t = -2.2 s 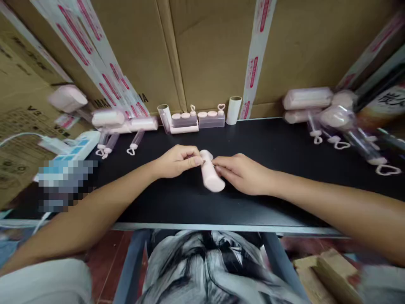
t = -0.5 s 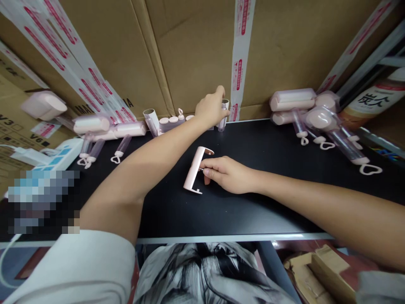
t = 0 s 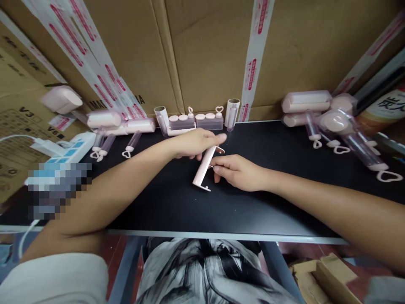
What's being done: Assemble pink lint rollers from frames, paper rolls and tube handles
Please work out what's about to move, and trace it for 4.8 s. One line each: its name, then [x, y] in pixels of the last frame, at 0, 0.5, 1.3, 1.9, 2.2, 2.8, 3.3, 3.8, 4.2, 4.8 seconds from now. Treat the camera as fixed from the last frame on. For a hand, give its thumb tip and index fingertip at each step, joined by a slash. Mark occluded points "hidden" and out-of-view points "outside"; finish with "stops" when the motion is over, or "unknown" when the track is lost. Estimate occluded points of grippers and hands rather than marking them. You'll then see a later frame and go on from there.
pink roller frame: [204, 167] [203, 148] [221, 157] [216, 133] [216, 131] [212, 134] [215, 139] [214, 136] [212, 131] [212, 132]
small screwdriver: [212, 167] [231, 165] [244, 145] [243, 143] [250, 141] [268, 146] [268, 146] hidden hidden hidden
left hand: [228, 141]/[217, 152] [202, 131]/[190, 132] [215, 163]/[216, 156] [217, 133]/[210, 131] [214, 129]/[212, 122] [207, 165]/[203, 161] [205, 148]/[203, 141] [202, 140]/[199, 130] [201, 128]/[197, 124] [202, 124]/[199, 121]
right hand: [212, 171]/[212, 179] [237, 170]/[236, 174] [246, 152]/[249, 154] [245, 149]/[247, 152] [252, 145]/[256, 151] [255, 136]/[260, 140] [253, 129]/[254, 133] [235, 145]/[228, 127] [232, 147]/[225, 132] [231, 148]/[224, 138]

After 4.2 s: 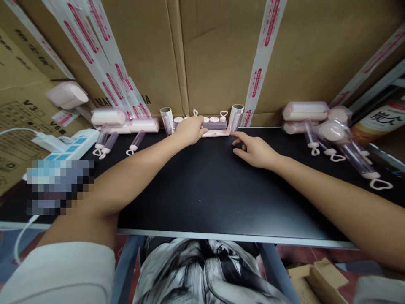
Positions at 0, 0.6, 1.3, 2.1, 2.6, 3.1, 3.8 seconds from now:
left hand: [205, 130]/[201, 126] [207, 126]/[204, 123] [204, 129]/[203, 124] [209, 138]/[204, 132] [207, 138]/[209, 134] [207, 135]/[211, 133] [208, 136]/[211, 125]
right hand: [235, 151]/[228, 135] [234, 151]/[228, 141] [235, 150]/[228, 143] stops

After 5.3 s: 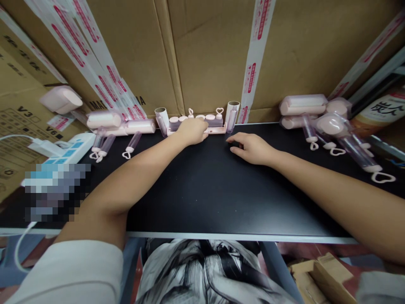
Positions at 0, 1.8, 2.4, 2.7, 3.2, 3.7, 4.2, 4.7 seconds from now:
pink roller frame: hidden [261, 187] [219, 168] [219, 166] [219, 168] [218, 169] [206, 180] [201, 184]
clear purple roller cover: [332, 125] [242, 178] [199, 162] [172, 141] [179, 141] [178, 141] [168, 143] [168, 143]
white paper roll: hidden [246, 176] [209, 161] [210, 162] [209, 163] [208, 163] [205, 164] [203, 170]
clear purple tube handle: [358, 153] [277, 209] [241, 186] [242, 184] [243, 185] [242, 186] [216, 208] [204, 214]
pink heart-loop cap: [380, 176] [307, 233] [265, 199] [264, 196] [265, 197] [264, 199] [233, 242] [210, 253]
left hand: [206, 134]/[204, 131] [208, 175]/[206, 155] [203, 165]/[202, 153] [173, 150]/[171, 137] [176, 145]/[178, 132] [183, 141]/[181, 130] [211, 175]/[216, 152] [207, 181]/[215, 166]
right hand: [232, 149]/[225, 144] [261, 174]/[234, 152] [214, 177]/[217, 169] [215, 173]/[220, 170] [213, 174]/[218, 170] [212, 175]/[219, 173] [212, 164]/[218, 160] [215, 174]/[220, 168]

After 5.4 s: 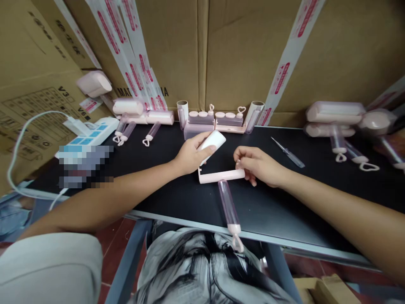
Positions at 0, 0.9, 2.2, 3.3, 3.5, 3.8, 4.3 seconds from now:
white paper roll: [211, 144] [221, 150] [219, 154] stops
pink heart-loop cap: [237, 239] [245, 237] stops
round pink end plug: hidden [242, 151] [237, 159] [208, 126] stops
left hand: [220, 148]/[218, 134] [219, 162]/[216, 139] [215, 151]/[198, 147] [206, 135]/[206, 124] [204, 140]/[207, 124] [204, 138]/[208, 122] [208, 134]/[212, 121]
right hand: [237, 166]/[237, 164] [239, 161]/[243, 145] [234, 155]/[237, 152] [211, 125]/[213, 123] [209, 125]/[213, 122] [211, 126]/[213, 121] [222, 121]/[221, 118]

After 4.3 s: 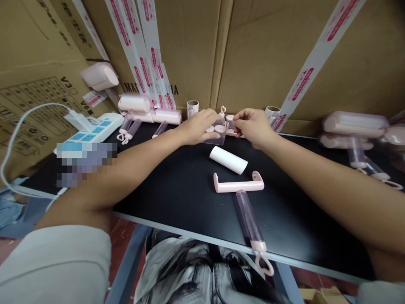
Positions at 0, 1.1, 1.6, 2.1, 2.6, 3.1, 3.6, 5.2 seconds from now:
small screwdriver: [313, 167] [313, 167] [313, 167] [313, 167] [313, 167] hidden hidden [288, 158]
pink roller frame: [239, 186] [239, 186] [239, 186] [241, 185] [226, 145] [208, 149] [172, 111] [217, 162]
white paper roll: [228, 160] [183, 117] [188, 124] stops
clear purple tube handle: [249, 216] [249, 216] [249, 216] [251, 219] [246, 162] [244, 150] [207, 91] hidden
pink heart-loop cap: [263, 259] [263, 259] [263, 259] [264, 259] [270, 173] [282, 156] [222, 115] [224, 122]
left hand: [219, 137]/[223, 123] [184, 123]/[181, 103] [191, 130]/[187, 114] [244, 189]/[235, 175] [227, 153]/[214, 155] [235, 145]/[222, 148] [194, 90]/[191, 104] [229, 136]/[215, 157]
right hand: [233, 125]/[234, 122] [257, 161]/[255, 160] [256, 165]/[253, 163] [266, 160]/[265, 163] [251, 176]/[255, 183] [270, 153]/[267, 143] [228, 121]/[223, 118] [292, 162]/[288, 159]

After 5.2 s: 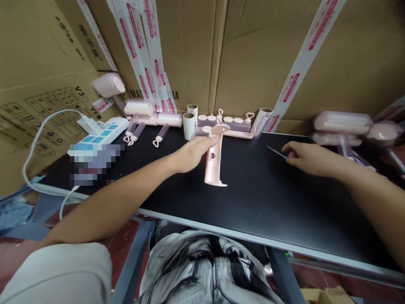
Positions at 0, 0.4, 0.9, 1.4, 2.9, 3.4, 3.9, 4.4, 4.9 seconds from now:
small screwdriver: [282, 155] [248, 176] [258, 163] [255, 168] [256, 157] [244, 167] [252, 158] [252, 162] [255, 163]
pink roller frame: [214, 156] [221, 166] [243, 169] [243, 172] [245, 158] [245, 178] [210, 149] [210, 145] [210, 144]
left hand: [223, 133]/[212, 153] [232, 150]/[219, 168] [249, 170]/[247, 175] [245, 179]/[241, 175] [191, 132]/[184, 116] [231, 178]/[227, 176] [199, 152]/[198, 153] [204, 148]/[198, 148] [205, 148]/[199, 146]
right hand: [285, 158]/[282, 156] [252, 184]/[241, 179] [245, 182]/[247, 176] [245, 186]/[240, 183] [242, 161]/[250, 163] [240, 172]/[246, 177] [243, 160]/[248, 163] stops

